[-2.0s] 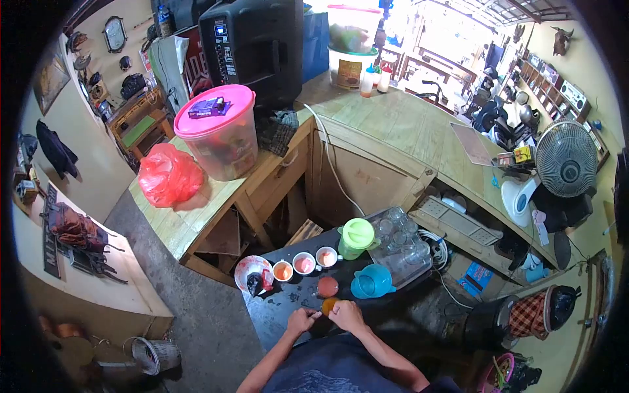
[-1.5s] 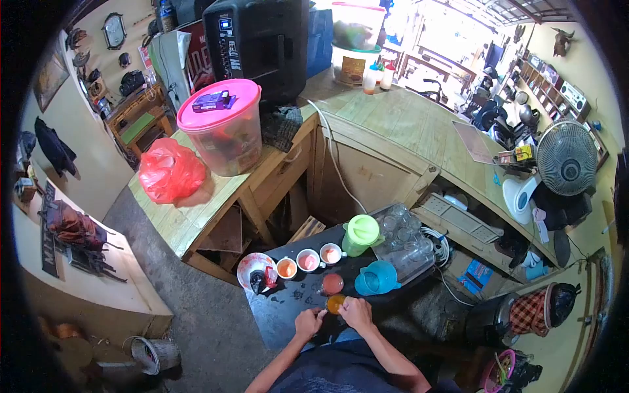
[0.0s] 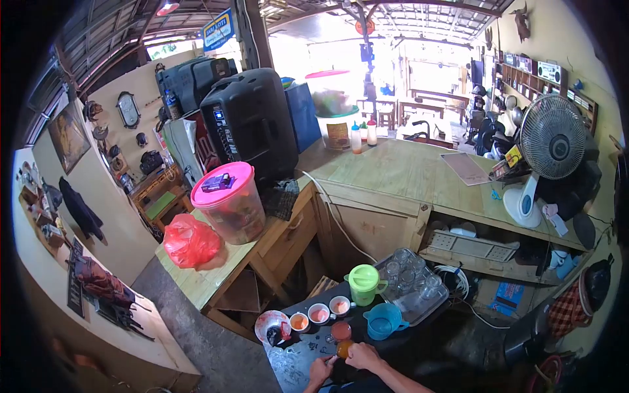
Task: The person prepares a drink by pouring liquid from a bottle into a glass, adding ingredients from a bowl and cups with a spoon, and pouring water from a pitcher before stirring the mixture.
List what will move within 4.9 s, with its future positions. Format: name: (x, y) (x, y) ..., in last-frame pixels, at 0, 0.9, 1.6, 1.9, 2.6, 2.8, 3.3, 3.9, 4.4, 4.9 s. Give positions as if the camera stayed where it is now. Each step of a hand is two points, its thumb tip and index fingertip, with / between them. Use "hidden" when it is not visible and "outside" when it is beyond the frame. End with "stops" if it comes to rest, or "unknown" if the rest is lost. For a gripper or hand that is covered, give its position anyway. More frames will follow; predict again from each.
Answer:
metal spoon: hidden hidden hidden hidden hidden hidden (360, 340) (376, 337) (344, 332) (317, 345)
left hand: (337, 357)/(332, 357) (336, 358)/(331, 357) (336, 357)/(331, 357) (336, 358)/(331, 357) (336, 357)/(332, 357) (336, 357)/(333, 357) (345, 356)/(341, 354) (352, 366)/(352, 370) (358, 344)/(364, 346) (328, 359)/(335, 362)
right hand: (348, 357)/(354, 356) (345, 356)/(351, 355) (349, 346)/(353, 345) (343, 346)/(348, 346) (346, 354)/(351, 350) (344, 351)/(349, 349) (360, 343)/(366, 342) (401, 339)/(399, 344) (365, 352)/(363, 357) (428, 292)/(433, 269)

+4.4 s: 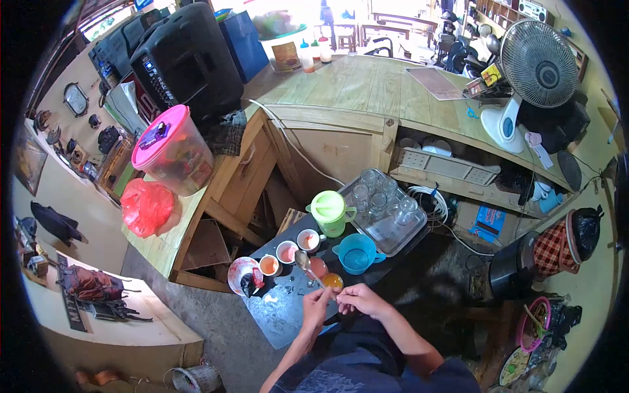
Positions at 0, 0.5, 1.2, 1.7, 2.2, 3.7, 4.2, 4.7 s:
metal spoon: (313, 274) (288, 292) (281, 294) (271, 283) (248, 290) (295, 278) (299, 293) (303, 291)
clear glass mug: (406, 208) (400, 207) (412, 215) (345, 253) (278, 289) (285, 302) stops
left hand: (330, 288)/(337, 288) (302, 307)/(310, 309) (295, 308)/(302, 312) (300, 300)/(308, 310) (274, 298)/(284, 304) (301, 309)/(289, 313) (269, 316)/(264, 312) (254, 288)/(243, 287)
right hand: (339, 296)/(338, 301) (403, 218)/(406, 191) (411, 221)/(422, 206) (342, 270)/(374, 251) (294, 310)/(299, 283) (304, 292)/(303, 297) (319, 294)/(319, 299) (320, 293)/(323, 300)

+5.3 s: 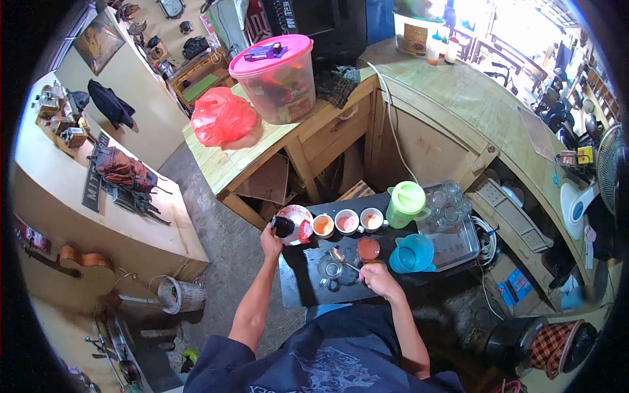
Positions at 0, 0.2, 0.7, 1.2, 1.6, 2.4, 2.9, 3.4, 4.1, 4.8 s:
small plastic bag of dark jam: (283, 227) (275, 223) (254, 215) (291, 250) (304, 268) (307, 267) (309, 266) (309, 264) (307, 262) (305, 259)
left hand: (274, 230)/(275, 223) (265, 223)/(268, 218) (241, 215)/(255, 204) (302, 261)/(296, 242) (311, 280)/(304, 265) (311, 279)/(305, 266) (311, 279)/(306, 265) (311, 277)/(306, 265) (307, 273)/(303, 263) (306, 269)/(302, 258)
right hand: (360, 271)/(362, 280) (360, 270)/(361, 280) (359, 270)/(360, 280) (356, 270)/(358, 280) (350, 276)/(352, 287) (347, 272)/(351, 282) (350, 272)/(354, 283) stops

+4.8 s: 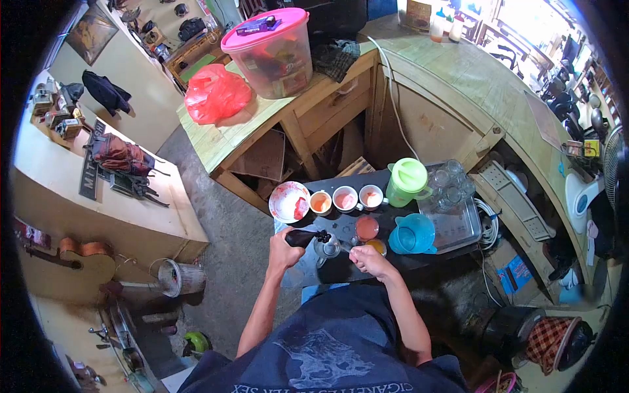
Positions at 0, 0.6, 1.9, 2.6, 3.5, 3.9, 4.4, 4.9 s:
small plastic bag of dark jam: (301, 238) (312, 241) (314, 240) (305, 242) (313, 244) (312, 245) (306, 247) (296, 244)

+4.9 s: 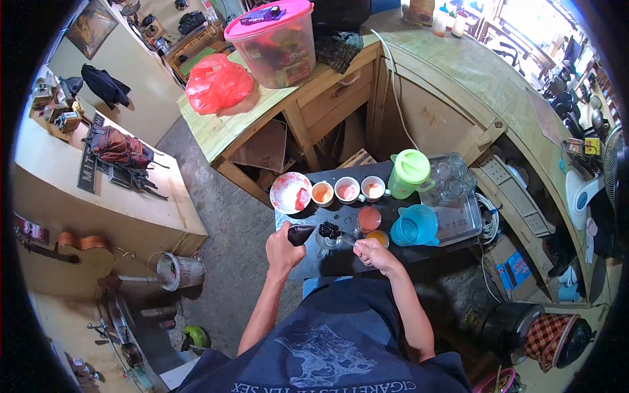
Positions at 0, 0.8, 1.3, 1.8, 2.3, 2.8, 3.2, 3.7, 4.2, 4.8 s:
metal spoon: (342, 239) (342, 242) (335, 236) (327, 232) (328, 232) (325, 240) stops
small plastic bag of dark jam: (299, 234) (281, 188) stops
left hand: (298, 240)/(294, 232) (290, 191)/(282, 184) (284, 223)/(282, 211) (324, 263)/(321, 252) (323, 258)/(323, 252) (322, 258)/(323, 252) (321, 258)/(321, 251) stops
right hand: (355, 244)/(359, 255) (354, 247)/(359, 259) (342, 238)/(348, 240) (333, 234)/(340, 234) (332, 227)/(335, 229) (324, 236)/(326, 237) (324, 236)/(327, 233) (323, 233)/(322, 232) (322, 236)/(326, 235) (323, 238)/(326, 235)

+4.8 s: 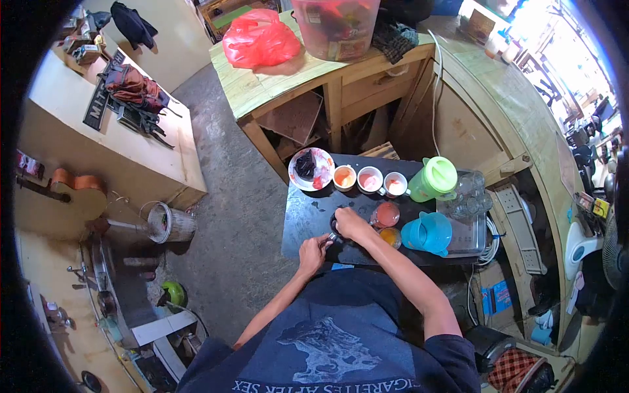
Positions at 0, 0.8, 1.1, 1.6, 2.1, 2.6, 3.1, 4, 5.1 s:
right hand: (337, 223)/(341, 221) (351, 223)/(344, 222) (350, 226)/(342, 225) (348, 221)/(349, 221) (355, 218)/(354, 219) (344, 222)/(344, 221) stops

